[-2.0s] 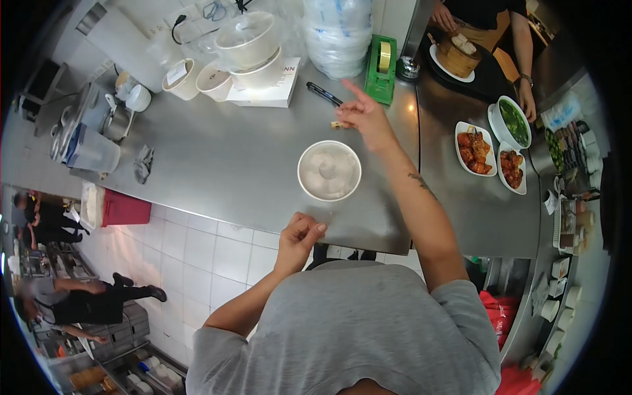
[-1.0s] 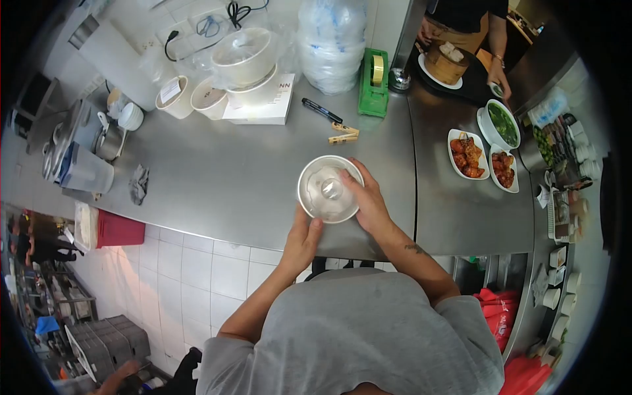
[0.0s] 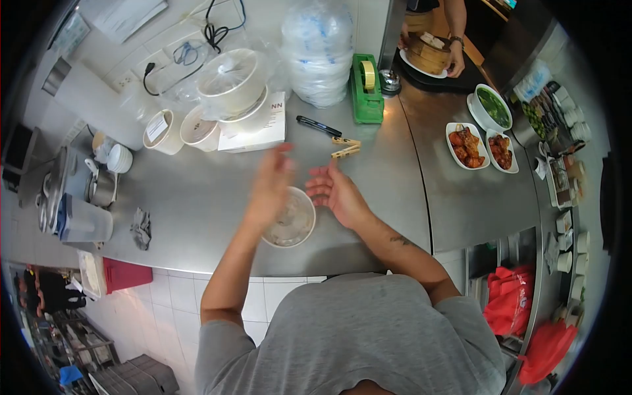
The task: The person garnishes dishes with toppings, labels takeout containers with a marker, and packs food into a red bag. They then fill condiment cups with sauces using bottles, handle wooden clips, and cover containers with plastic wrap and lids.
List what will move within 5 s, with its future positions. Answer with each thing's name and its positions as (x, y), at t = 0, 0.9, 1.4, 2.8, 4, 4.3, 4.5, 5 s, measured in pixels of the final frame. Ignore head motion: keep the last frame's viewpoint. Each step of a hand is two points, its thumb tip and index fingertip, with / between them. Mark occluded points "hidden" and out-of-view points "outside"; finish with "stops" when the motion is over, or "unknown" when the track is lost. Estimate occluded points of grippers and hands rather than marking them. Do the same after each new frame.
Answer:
black marker: (319, 126) (365, 183) (230, 231) (254, 232) (263, 231) (267, 233) (269, 234) (275, 227)
black marker cap: (334, 132) (362, 202) hidden (419, 248) (420, 249) (420, 248) (420, 249) (415, 244)
left hand: (290, 161)/(292, 149) (373, 192)/(365, 185) (214, 220)/(237, 219) (272, 219)/(265, 223) (280, 217)/(272, 219) (284, 218)/(276, 220) (285, 218)/(276, 220) (292, 210)/(284, 214)
right hand: (331, 164)/(312, 174) (361, 216)/(362, 214) (384, 271)/(378, 271) (415, 246)/(416, 245) (416, 247)/(417, 244) (416, 247)/(416, 245) (417, 247)/(417, 246) (423, 246)/(418, 244)

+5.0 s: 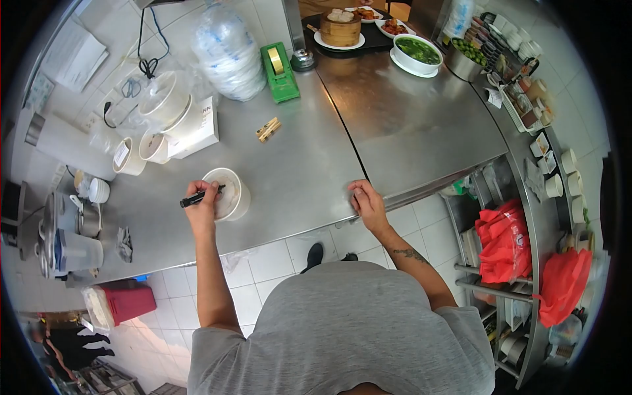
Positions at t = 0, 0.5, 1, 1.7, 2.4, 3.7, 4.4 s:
white takeout container with clear lid: (227, 195) (227, 195) (227, 195) (227, 195) (330, 210) (589, 275) (573, 277)
black marker: (199, 197) (200, 189) (241, 172) (233, 112) (240, 125) stops
black marker cap: (351, 194) (341, 189) (265, 178) (239, 125) hidden hidden hidden
red tote bag: (564, 285) (564, 285) (564, 285) (564, 285) (564, 285) (572, 305) (581, 298)
left hand: (215, 182)/(211, 188) (206, 174)/(208, 180) (250, 152)/(250, 168) (241, 111)/(232, 119) (310, 206)/(321, 199) (591, 259)/(591, 263) (580, 278)/(579, 270)
right hand: (356, 192)/(352, 191) (343, 178)/(338, 189) (268, 159)/(258, 172) (267, 144)/(266, 131) (436, 226)/(430, 225) unknown

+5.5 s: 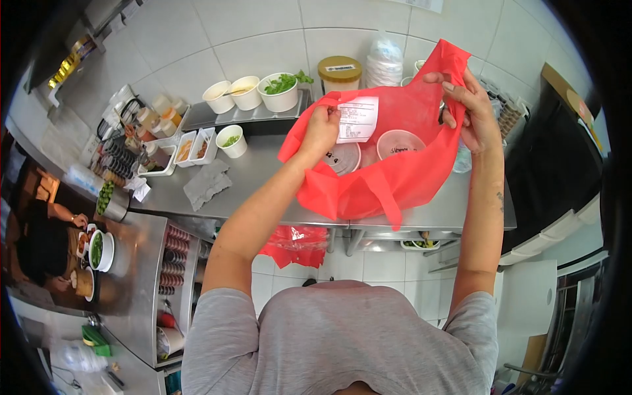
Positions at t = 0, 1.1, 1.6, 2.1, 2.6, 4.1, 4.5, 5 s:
red tote bag: (375, 158) (274, 186) (108, 267) (91, 279) (85, 289) (85, 289) (111, 303) (101, 305)
white paper order ticket: hidden hidden hidden hidden hidden (136, 249) (133, 275) (131, 301)
left hand: (338, 110)/(338, 111) (121, 170)/(122, 168) (42, 250)/(42, 246) (43, 283)/(47, 282) (34, 278)/(33, 271) (57, 289)/(55, 286) (101, 329)/(102, 327) (106, 322)/(104, 319)
right hand: (450, 85)/(440, 63) outside (35, 196)/(36, 192) (37, 269)/(38, 270) (123, 27)/(124, 25) (134, 259)/(123, 246) (139, 287)/(128, 265) (126, 301)/(119, 278)

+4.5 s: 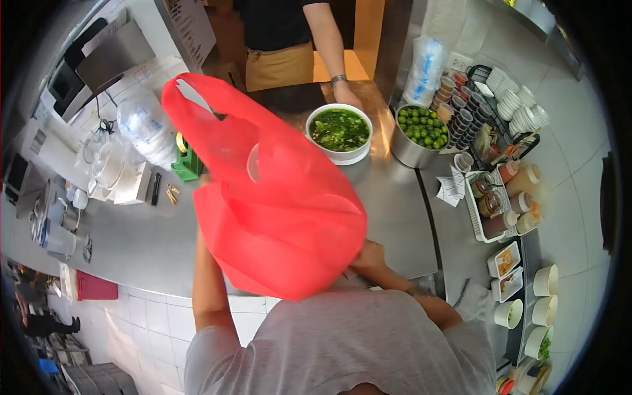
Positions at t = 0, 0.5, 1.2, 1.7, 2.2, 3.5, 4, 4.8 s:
red tote bag: (281, 207) (262, 177) (254, 111) stops
white paper order ticket: (362, 264) (304, 246) (288, 177) (401, 204) (486, 182) (465, 194) stops
left hand: (218, 179)/(222, 177) (235, 183)/(239, 178) (228, 201)/(229, 200) (384, 195)/(388, 191) (471, 174)/(471, 170) (532, 128)/(532, 114) (539, 114)/(530, 108) (446, 225)/(451, 216)
right hand: (336, 259)/(357, 222) (299, 230)/(328, 204) (291, 166)/(313, 157) (393, 243)/(392, 238) (473, 317)/(479, 313) (414, 347)/(412, 347) stops

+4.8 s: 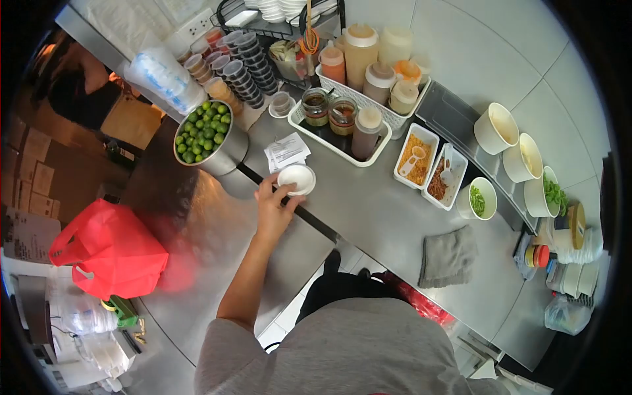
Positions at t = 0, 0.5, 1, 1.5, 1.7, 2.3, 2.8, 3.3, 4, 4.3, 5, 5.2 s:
small white sauce dish: (296, 180) (343, 199) (338, 197) (335, 195) (334, 195) (333, 196) (326, 193) (316, 190) stops
small white sauce dish: (296, 179) (343, 198) (366, 215) (366, 213) (366, 213) (366, 213) (360, 212) (353, 216) stops
paper tub of shredded ginger: (496, 128) (496, 128) (496, 128) (496, 128) (496, 128) (496, 128) (496, 128) (496, 128) (420, 221) (404, 220) (397, 225) (397, 225)
left hand: (300, 198)/(295, 186) (342, 219)/(341, 204) (363, 234)/(365, 220) (353, 233)/(359, 212) (347, 228)/(357, 209) (284, 157)/(284, 144) (318, 193)/(323, 176) (472, 150)/(477, 146) (410, 246)/(411, 245) (389, 238)/(389, 235) (400, 212)/(400, 212) (386, 205)/(388, 204)
right hand: (397, 305)/(396, 305) (398, 309)/(397, 309) (399, 311)/(398, 311) (399, 311)/(398, 312) (399, 311)/(398, 312) (420, 326)/(418, 326) (361, 218)/(372, 193) (458, 238)/(460, 233) (460, 236)/(458, 237) (453, 221)/(456, 214) (437, 198)/(440, 196) (424, 185)/(426, 181)

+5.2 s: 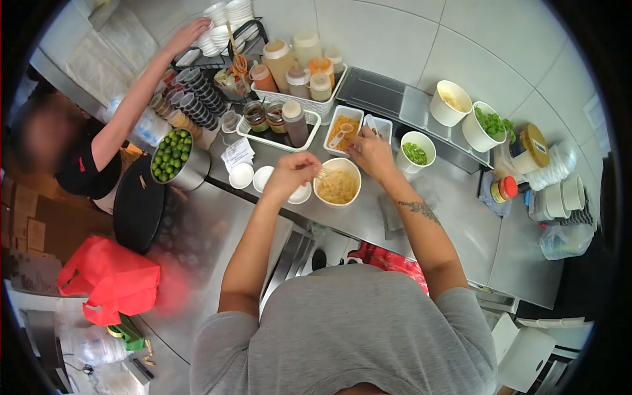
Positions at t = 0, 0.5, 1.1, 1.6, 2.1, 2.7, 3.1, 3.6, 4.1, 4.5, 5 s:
left hand: (317, 170)/(319, 169) (290, 185)/(292, 182) (332, 181)/(333, 178) (259, 171)/(261, 170) (258, 174)/(259, 173) (325, 193)/(327, 189) (309, 176)/(312, 172) (235, 173)/(236, 172) (232, 174)/(233, 172) (231, 175)/(231, 174) (212, 168)/(213, 166)
right hand: (351, 149)/(352, 145) (354, 158)/(356, 153) (353, 187)/(353, 179) (352, 192)/(353, 181) (351, 192)/(353, 181) (351, 192)/(352, 182) (351, 192)/(352, 182) (355, 190)/(357, 179) (248, 171)/(245, 168) (243, 172)/(242, 171) (250, 169)/(247, 168)

